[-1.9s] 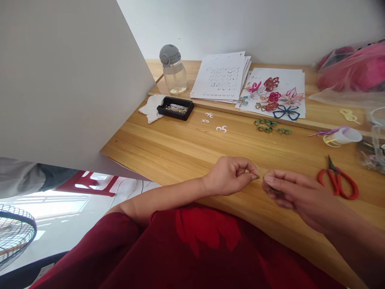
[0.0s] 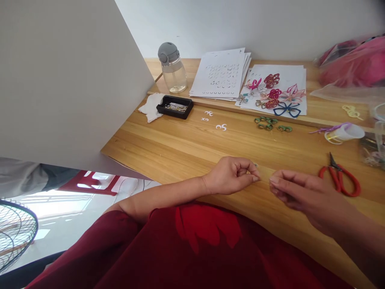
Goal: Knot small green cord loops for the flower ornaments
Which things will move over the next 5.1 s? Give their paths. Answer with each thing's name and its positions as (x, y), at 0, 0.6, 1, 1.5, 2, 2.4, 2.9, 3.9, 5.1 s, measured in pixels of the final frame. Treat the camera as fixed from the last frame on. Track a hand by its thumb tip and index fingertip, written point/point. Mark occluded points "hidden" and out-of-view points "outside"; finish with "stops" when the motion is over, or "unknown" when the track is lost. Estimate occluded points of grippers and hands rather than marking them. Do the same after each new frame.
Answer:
red-handled scissors: (339, 175) (339, 175) (339, 175) (339, 175) (339, 175) (336, 174) (338, 188) (356, 208) (345, 188)
small green cord loop: (256, 166) (256, 166) hidden hidden hidden hidden (285, 150) (298, 166) hidden
small green thread spool: hidden (281, 183) (281, 183) (281, 183) (271, 174) (262, 166) (265, 168) (272, 172) hidden
left hand: (269, 182)/(256, 181) (273, 179)/(255, 178) (265, 177)/(257, 176) (275, 170)/(258, 170) (284, 159)/(263, 162) (291, 154)/(264, 157) (303, 150)/(272, 152) (318, 164)/(286, 161) (319, 168)/(284, 166)
right hand: (264, 179)/(275, 191) (272, 179)/(269, 178) (268, 179)/(274, 191) (277, 179)/(275, 175) (305, 179)/(307, 178) (325, 174)/(336, 181) (335, 187)/(318, 183) (312, 191)/(309, 193) (297, 174)/(303, 179)

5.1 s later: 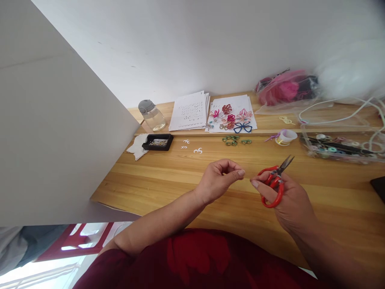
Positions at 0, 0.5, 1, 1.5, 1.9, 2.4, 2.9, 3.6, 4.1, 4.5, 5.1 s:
red-handled scissors: (274, 181) (268, 184) (272, 209) (272, 209) (268, 206) (281, 185) (285, 172) (295, 177) stops
small green cord loop: hidden (251, 182) (243, 179) (245, 181) (243, 182) hidden hidden (248, 154) (233, 151) (218, 161) (222, 170)
left hand: (253, 171)/(241, 174) (259, 182)/(251, 183) (249, 177)/(240, 177) (250, 182)/(242, 181) (248, 184)/(241, 183) (237, 173)/(232, 174) (225, 166)/(224, 169) (212, 166)/(211, 170) (210, 165)/(214, 172) (220, 159)/(221, 167) (226, 172)/(223, 176)
right hand: (249, 179)/(259, 181) (244, 179)/(255, 181) (263, 194)/(258, 211) (268, 195)/(263, 222) (265, 189)/(263, 218) (271, 186)/(282, 191) (280, 175)/(281, 178) (248, 151)/(257, 153) (237, 149)/(243, 149) (229, 171)/(219, 171) (225, 168)/(223, 166)

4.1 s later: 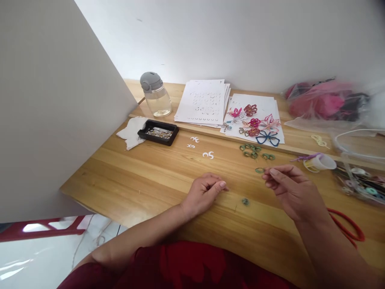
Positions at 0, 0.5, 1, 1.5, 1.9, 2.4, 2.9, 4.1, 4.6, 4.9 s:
small green cord loop: (260, 170) (239, 179) (238, 189) (238, 193) (239, 193) (239, 194) (238, 187) (238, 189) (238, 189) (243, 185)
left hand: (227, 182)/(228, 189) (248, 182)/(240, 186) (245, 194)/(237, 195) (238, 196)/(236, 199) (236, 198)/(234, 200) (236, 200)/(232, 202) (246, 193)/(233, 194) (240, 193)/(235, 195) stops
right hand: (269, 170)/(273, 170) (250, 194)/(241, 195) (244, 189)/(242, 185) (246, 193)/(242, 194) (246, 193)/(242, 196) (246, 195)/(241, 197) (240, 187)/(241, 187) (239, 186)/(240, 187) (240, 187)/(239, 187) (244, 182)/(246, 183)

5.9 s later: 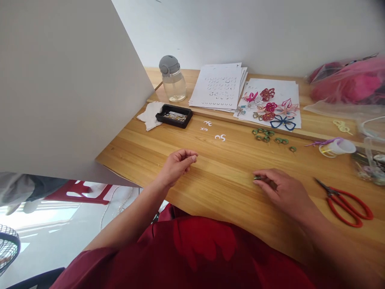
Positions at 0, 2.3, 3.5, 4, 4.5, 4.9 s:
small green thread spool: (257, 177) hidden hidden hidden (327, 181) (300, 183)

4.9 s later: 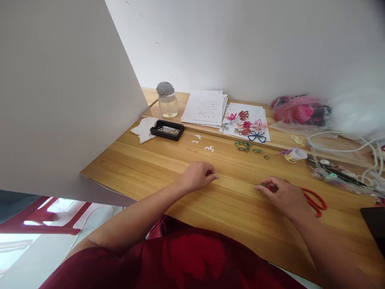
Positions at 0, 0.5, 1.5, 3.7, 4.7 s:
small green thread spool: (273, 181) (267, 186) stops
left hand: (219, 176)/(213, 180) (220, 180)/(218, 183) (211, 169)/(208, 173) (169, 150)/(167, 154) (177, 149)/(177, 151)
right hand: (256, 183)/(263, 187) (265, 188)/(264, 182) (259, 185)/(257, 185) (262, 189)/(262, 183) (277, 187)/(273, 182)

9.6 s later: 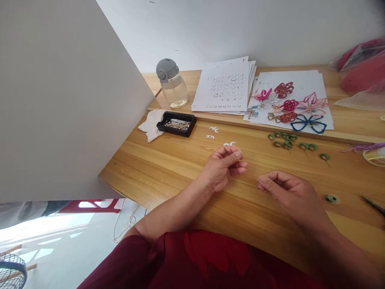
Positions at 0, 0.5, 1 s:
left hand: (245, 151)/(235, 153) (267, 178)/(258, 169) (273, 183)/(254, 180)
right hand: (256, 177)/(259, 187) (259, 178)/(257, 180) (258, 174)/(262, 175)

